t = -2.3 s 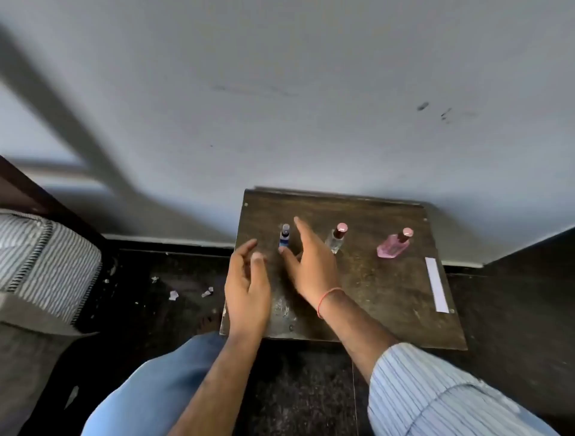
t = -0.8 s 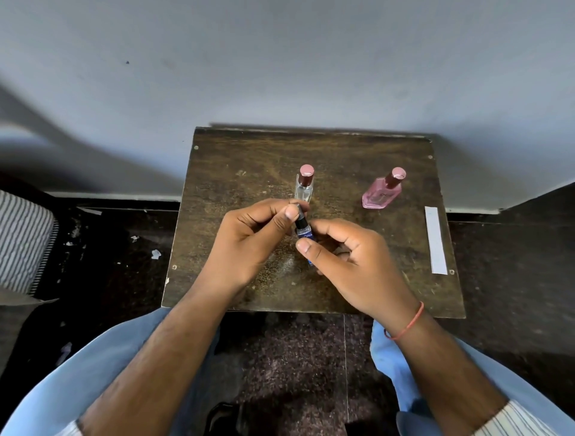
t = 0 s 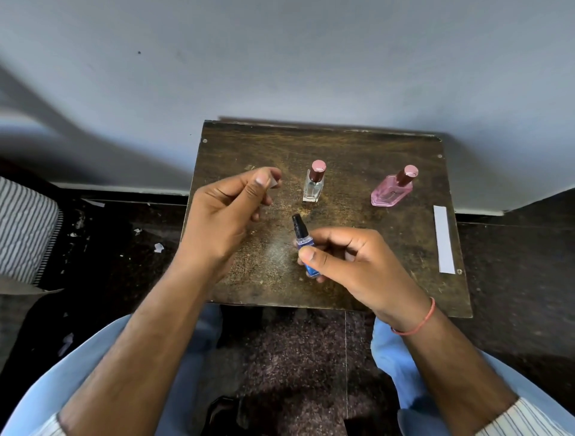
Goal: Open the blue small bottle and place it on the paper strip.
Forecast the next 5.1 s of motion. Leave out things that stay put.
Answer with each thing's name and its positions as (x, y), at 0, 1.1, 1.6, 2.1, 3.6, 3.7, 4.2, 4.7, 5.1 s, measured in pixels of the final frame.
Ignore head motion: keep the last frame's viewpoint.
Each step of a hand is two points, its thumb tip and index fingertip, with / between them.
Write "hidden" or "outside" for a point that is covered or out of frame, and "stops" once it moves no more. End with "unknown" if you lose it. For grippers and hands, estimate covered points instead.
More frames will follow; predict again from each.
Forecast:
small blue spray bottle: (306, 249) (317, 235) (318, 241) (320, 244) stops
small clear bottle cap: (272, 182) (240, 220) (238, 222) (239, 223) hidden hidden hidden hidden hidden
stack of white paper strips: (444, 239) (444, 239) (444, 239) (444, 239) (423, 206) (397, 215) (344, 235) (343, 228) (335, 228)
left hand: (262, 176)/(274, 178) (242, 222)/(242, 213) (245, 228)/(243, 211) (274, 219)/(273, 197) (310, 195)/(316, 193) (321, 202)/(327, 195) (332, 206)/(335, 207) (326, 213)/(336, 203) (324, 224)/(335, 223)
right hand: (305, 253)/(296, 244) (313, 248)/(313, 228) (314, 253)/(314, 233) (321, 257)/(321, 230) (416, 224)/(424, 210) (398, 234)/(398, 218) (343, 248)/(349, 242) (345, 238)/(344, 237) (342, 241)/(347, 231)

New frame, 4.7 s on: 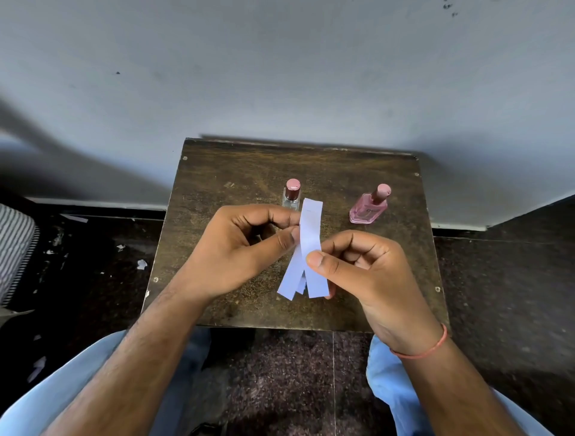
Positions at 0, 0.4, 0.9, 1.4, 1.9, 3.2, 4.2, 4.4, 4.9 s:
stack of white paper strips: (311, 248) (303, 248) (306, 242) (316, 235) (318, 236) (313, 239) (317, 264) (323, 271) (332, 283)
left hand: (297, 232)/(307, 222) (296, 243)/(308, 242) (296, 241)/(305, 230) (298, 248)/(311, 238) (290, 240)/(300, 240) (308, 243)/(314, 234) (304, 231)/(312, 220) stops
right hand: (314, 258)/(315, 257) (311, 261)/(317, 250) (308, 259)/(313, 248) (330, 244)/(323, 228) (334, 246)/(323, 230) (317, 252)/(321, 236) (313, 249)/(304, 254) (317, 238)/(306, 251) (327, 250)/(318, 263)

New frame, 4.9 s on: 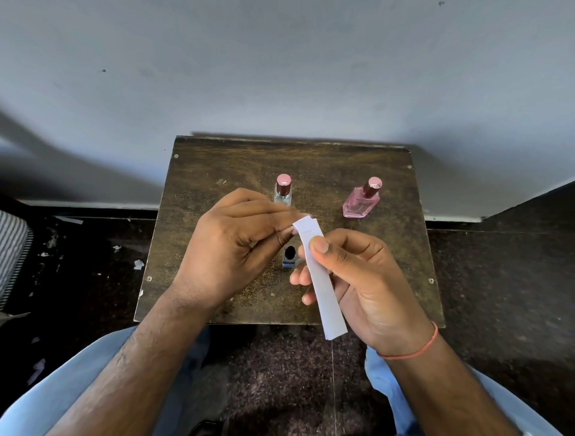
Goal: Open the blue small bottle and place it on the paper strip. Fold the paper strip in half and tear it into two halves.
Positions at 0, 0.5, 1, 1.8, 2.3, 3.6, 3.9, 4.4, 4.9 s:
small blue spray bottle: (288, 258) (288, 258) (288, 258) (288, 258) hidden (323, 244) (322, 239) hidden hidden
white paper strip: hidden (257, 220) (256, 223) (254, 239) (275, 264) (271, 242) (279, 247) (290, 252) (294, 255)
stack of white paper strips: (321, 277) (398, 242) (406, 254) (385, 257) stops
left hand: (292, 223)/(299, 213) (264, 204)/(270, 186) (264, 210)/(266, 187) (265, 225)/(268, 202) (283, 260)/(291, 217) (275, 240)/(278, 202) (281, 246)/(285, 208) (293, 252)/(297, 217) (297, 254)/(300, 218)
right hand: (315, 244)/(308, 257) (399, 216)/(389, 219) (401, 236)/(407, 244) (294, 261)/(298, 234) (296, 230)/(294, 231) (327, 224)/(304, 237) (324, 225)/(311, 232) (325, 203)/(322, 251) (318, 217)/(338, 258)

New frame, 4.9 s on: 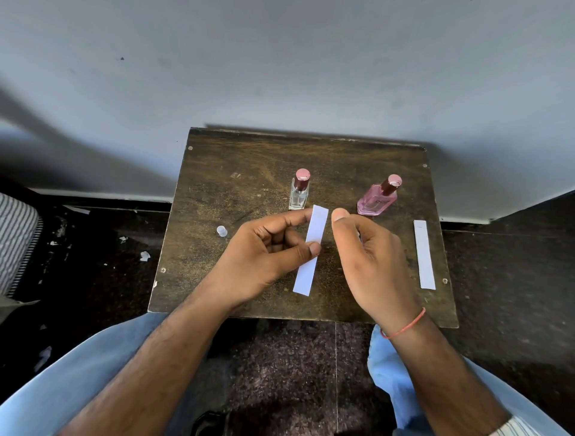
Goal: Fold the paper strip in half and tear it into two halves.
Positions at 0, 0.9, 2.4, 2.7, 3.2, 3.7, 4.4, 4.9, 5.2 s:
small blue spray bottle: hidden hidden (340, 232) (343, 240) (346, 249) stops
white paper strip: (311, 251) (309, 250) (298, 242) (297, 242) (298, 240) (291, 235) (266, 240) (257, 236) (246, 238)
left hand: (315, 249)/(318, 214) (313, 249)/(318, 211) (302, 241)/(306, 207) (302, 242)/(305, 207) (303, 240)/(305, 207) (295, 236)/(297, 203) (266, 238)/(267, 206) (212, 225)/(215, 203) (223, 234)/(221, 212)
right hand: (339, 213)/(358, 255) (340, 211)/(347, 252) (336, 243)/(338, 234) (341, 251)/(338, 240) (358, 238)/(368, 201) (305, 263)/(305, 246) (266, 252)/(272, 212) (255, 248)/(259, 206) (241, 251)/(244, 208)

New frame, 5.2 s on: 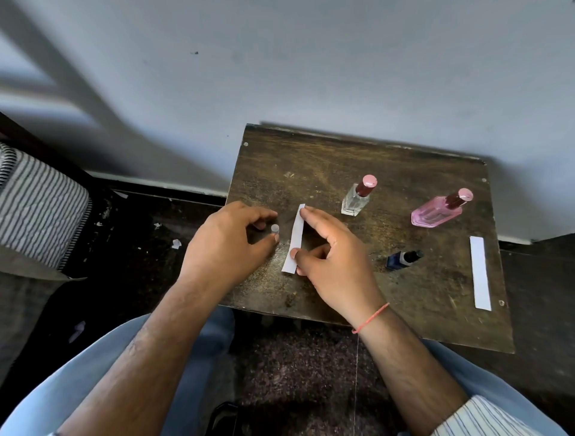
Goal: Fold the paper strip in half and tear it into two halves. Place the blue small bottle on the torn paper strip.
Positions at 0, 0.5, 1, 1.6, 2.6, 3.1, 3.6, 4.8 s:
small blue spray bottle: (402, 261) (402, 261) (402, 261) (402, 261) (402, 261) (402, 261) (400, 258) (357, 251)
small clear bottle cap: (275, 229) (275, 224) (275, 224) (276, 224) (293, 221) (351, 238) (376, 239) (346, 230)
left hand: (278, 233)/(278, 211) (277, 227)/(280, 216) (276, 227)/(281, 216) (276, 228)/(281, 215) (293, 226)/(297, 216) (349, 245)/(350, 236) (372, 241)/(375, 232) (341, 233)/(346, 224)
right hand: (294, 251)/(300, 209) (291, 249)/(297, 206) (295, 250)/(300, 207) (304, 249)/(302, 212) (294, 267)/(291, 244) (378, 290)/(421, 312) (396, 268)/(402, 251) (363, 266)/(358, 236)

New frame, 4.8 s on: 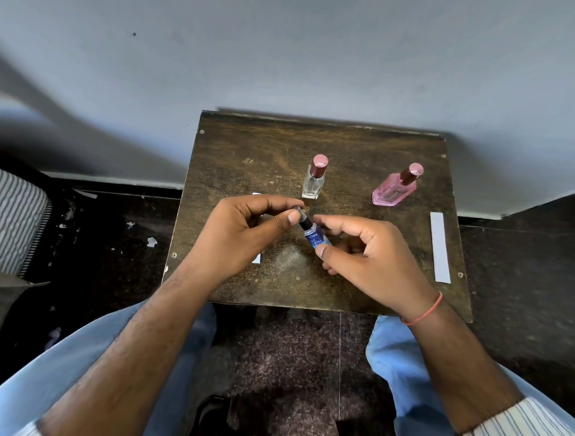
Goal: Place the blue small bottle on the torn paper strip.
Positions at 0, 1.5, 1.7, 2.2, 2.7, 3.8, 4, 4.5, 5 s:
small blue spray bottle: (314, 233) (257, 186) (251, 184) (255, 187) stops
small clear bottle cap: (299, 212) (255, 173) (247, 169) (252, 172) stops
left hand: (293, 216)/(299, 206) (250, 196)/(253, 175) (245, 190)/(251, 171) (249, 191)/(255, 175) (251, 193)/(256, 179) (248, 201)/(247, 194) (262, 213)/(250, 216) (309, 225)/(288, 241) (316, 202)/(306, 240)
right hand: (321, 247)/(316, 218) (270, 199)/(266, 179) (271, 202)/(264, 177) (276, 207)/(262, 179) (277, 211)/(265, 182) (272, 221)/(267, 189) (280, 225)/(277, 197) (322, 220)/(324, 213) (315, 199)/(330, 154)

